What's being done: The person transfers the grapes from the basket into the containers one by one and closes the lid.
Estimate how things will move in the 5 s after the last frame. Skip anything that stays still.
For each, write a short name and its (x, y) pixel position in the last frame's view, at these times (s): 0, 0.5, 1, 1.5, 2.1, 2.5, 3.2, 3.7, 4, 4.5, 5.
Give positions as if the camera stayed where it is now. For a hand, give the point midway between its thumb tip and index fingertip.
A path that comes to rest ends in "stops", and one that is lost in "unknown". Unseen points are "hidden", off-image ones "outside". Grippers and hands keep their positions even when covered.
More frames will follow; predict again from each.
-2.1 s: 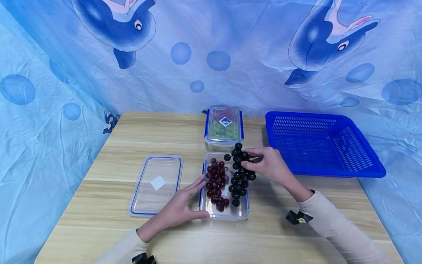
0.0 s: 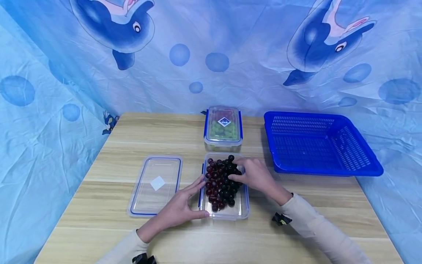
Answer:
clear lid with blue seal: (156, 186) (156, 186) (156, 186) (156, 186) (156, 186) (156, 186) (156, 185) (155, 180) (160, 172) (184, 158) (208, 148)
left hand: (204, 199) (203, 199) (198, 190) (158, 166) (129, 170) (130, 174) (133, 179) (130, 175) (133, 167) (156, 156) (182, 148)
right hand: (227, 171) (230, 173) (234, 166) (218, 159) (182, 173) (171, 181) (171, 184) (173, 179) (178, 170) (201, 154) (226, 144)

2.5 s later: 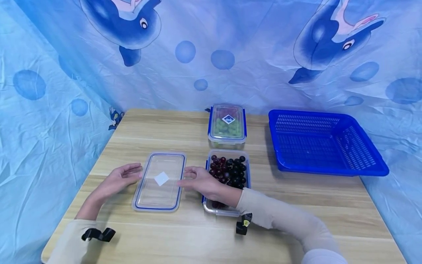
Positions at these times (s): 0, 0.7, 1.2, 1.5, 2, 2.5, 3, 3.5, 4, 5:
clear lid with blue seal: (160, 181) (161, 182) (160, 177) (165, 169) (189, 156) (213, 146) (227, 134) (232, 128) (234, 131) (229, 157)
left hand: (135, 171) (138, 175) (135, 171) (138, 164) (161, 153) (187, 145) (202, 133) (206, 133) (206, 134) (204, 149)
right hand: (176, 178) (176, 181) (178, 176) (183, 167) (206, 152) (231, 142) (246, 134) (250, 131) (250, 138) (247, 151)

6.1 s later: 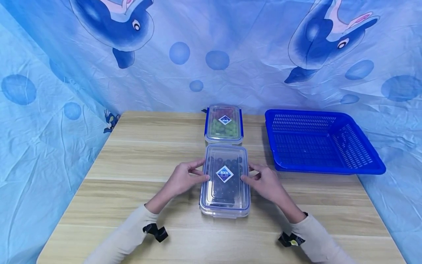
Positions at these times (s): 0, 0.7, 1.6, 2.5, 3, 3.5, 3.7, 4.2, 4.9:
left hand: (204, 169) (203, 174) (203, 179) (202, 179) (203, 179) (203, 180) (203, 180) (198, 171) (202, 179)
right hand: (242, 171) (241, 175) (241, 178) (246, 170) (242, 177) stops

